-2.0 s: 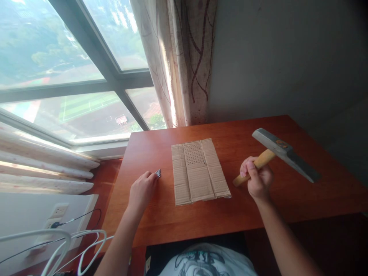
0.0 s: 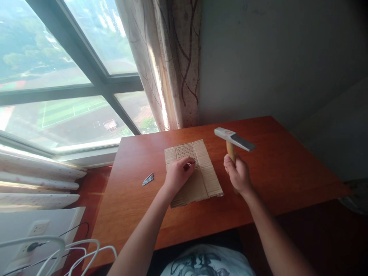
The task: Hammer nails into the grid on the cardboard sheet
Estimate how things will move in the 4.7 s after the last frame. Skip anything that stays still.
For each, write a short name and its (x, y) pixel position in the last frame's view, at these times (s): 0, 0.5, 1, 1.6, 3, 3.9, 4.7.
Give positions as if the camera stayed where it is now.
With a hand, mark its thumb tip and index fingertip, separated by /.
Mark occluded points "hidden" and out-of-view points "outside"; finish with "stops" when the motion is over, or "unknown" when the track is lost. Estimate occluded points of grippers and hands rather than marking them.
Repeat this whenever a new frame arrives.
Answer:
wooden-handled hammer: (226, 156) (214, 161) (213, 162) (213, 161) (212, 164) (247, 149) (251, 156)
left hand: (192, 165)/(194, 165) (192, 167)/(195, 166) (192, 167)/(195, 166) (192, 167)/(195, 166) (192, 167)/(195, 162) (191, 167)/(196, 161) (148, 182)/(148, 183)

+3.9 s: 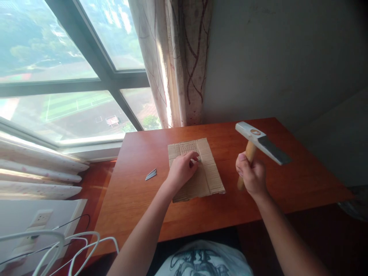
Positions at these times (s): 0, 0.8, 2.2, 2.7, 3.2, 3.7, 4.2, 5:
wooden-handled hammer: (251, 148) (256, 155) (248, 155) (246, 157) (233, 154) (217, 156) (214, 160) (214, 161)
steel nail: hidden (152, 175) (189, 158) (194, 160) (197, 161) stops
left hand: (195, 164)/(199, 159) (151, 177)/(151, 177) (189, 162)/(188, 161) (192, 161)/(194, 162) (194, 163)/(196, 163) stops
right hand: (242, 155)/(245, 168) (238, 157)/(239, 168) (235, 157)/(236, 169) (233, 159)/(234, 169) (225, 160)/(231, 168) (221, 165)/(232, 174) (218, 167)/(227, 177) (217, 169)/(225, 178)

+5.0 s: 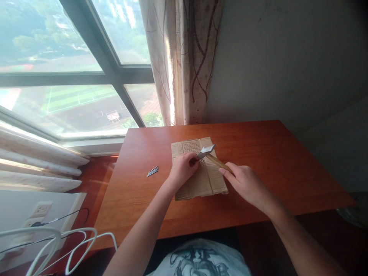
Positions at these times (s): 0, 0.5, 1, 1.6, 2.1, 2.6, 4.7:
wooden-handled hammer: (217, 161) (215, 163) (254, 147) (259, 155) (254, 157) (256, 158) (233, 154)
steel nail: hidden hidden hidden hidden (155, 169) (155, 170) (197, 160)
left hand: (196, 163)/(198, 163) (196, 163)/(199, 158) (195, 163)/(201, 157) (154, 167)/(155, 165) (153, 173)/(153, 175) (154, 173)/(152, 176) (194, 162)/(196, 162)
right hand: (221, 169)/(228, 178) (219, 170)/(227, 179) (244, 152)/(246, 167) (240, 155)/(243, 168) (238, 157)/(241, 168) (240, 157)/(241, 169) (225, 159)/(231, 168)

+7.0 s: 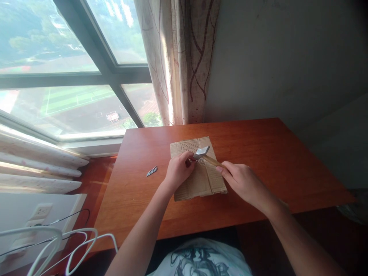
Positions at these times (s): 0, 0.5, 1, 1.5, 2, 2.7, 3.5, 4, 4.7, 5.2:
wooden-handled hammer: (213, 161) (211, 162) (257, 148) (256, 147) (261, 155) (260, 154) (260, 156) (258, 156) (257, 157) (221, 156)
steel nail: hidden hidden hidden hidden hidden (154, 170) (180, 160) (191, 159) stops
left hand: (192, 163)/(194, 162) (192, 163)/(194, 159) (192, 163)/(195, 158) (192, 164)/(196, 160) (153, 170)/(153, 171) (152, 173)/(153, 175) (180, 163)/(179, 163) (190, 160)/(190, 160) (190, 161)/(191, 162) (190, 163)/(192, 163)
right hand: (218, 168)/(227, 177) (216, 169)/(224, 178) (245, 150)/(248, 164) (242, 150)/(243, 163) (243, 155)/(245, 168) (243, 155)/(245, 167) (242, 155)/(244, 168) (242, 155)/(244, 167) (241, 156)/(243, 168) (222, 162)/(232, 171)

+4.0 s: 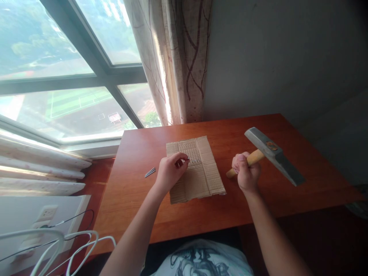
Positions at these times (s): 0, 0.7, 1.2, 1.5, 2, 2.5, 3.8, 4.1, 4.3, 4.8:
wooden-handled hammer: (257, 156) (256, 157) (218, 157) (210, 158) (206, 161) (207, 162) (208, 162) (242, 143) (255, 142) (251, 149)
right hand: (240, 155)/(242, 168) (239, 156)/(241, 168) (219, 163)/(230, 171) (213, 166)/(225, 175) (212, 168)/(223, 178) (212, 169)/(221, 178) (211, 168)/(220, 177) (233, 151)/(237, 161) (241, 145)/(244, 160) (238, 150)/(240, 163)

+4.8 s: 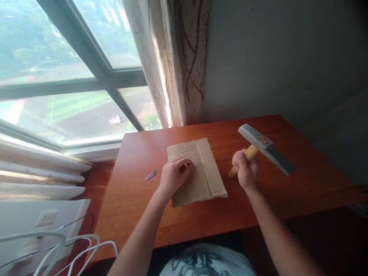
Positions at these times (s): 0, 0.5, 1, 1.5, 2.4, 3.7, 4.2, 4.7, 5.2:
wooden-handled hammer: (252, 151) (257, 152) (258, 153) (259, 154) (259, 152) (215, 159) (205, 162) (205, 164) (204, 165)
steel nail: hidden hidden (152, 175) (158, 177) (186, 163) stops
left hand: (190, 165)/(192, 166) (157, 166)/(158, 165) (151, 177)/(151, 179) (156, 178)/(156, 180) (186, 165)/(186, 165) (186, 166)/(188, 166) (186, 166)/(187, 169) (186, 167)/(188, 167) (185, 168)/(187, 162)
right hand: (239, 152)/(241, 165) (241, 154)/(244, 167) (242, 155)/(244, 167) (243, 155)/(245, 167) (243, 154)/(245, 166) (218, 168)/(230, 177) (212, 169)/(220, 177) (210, 170)/(217, 177) (209, 171)/(217, 178)

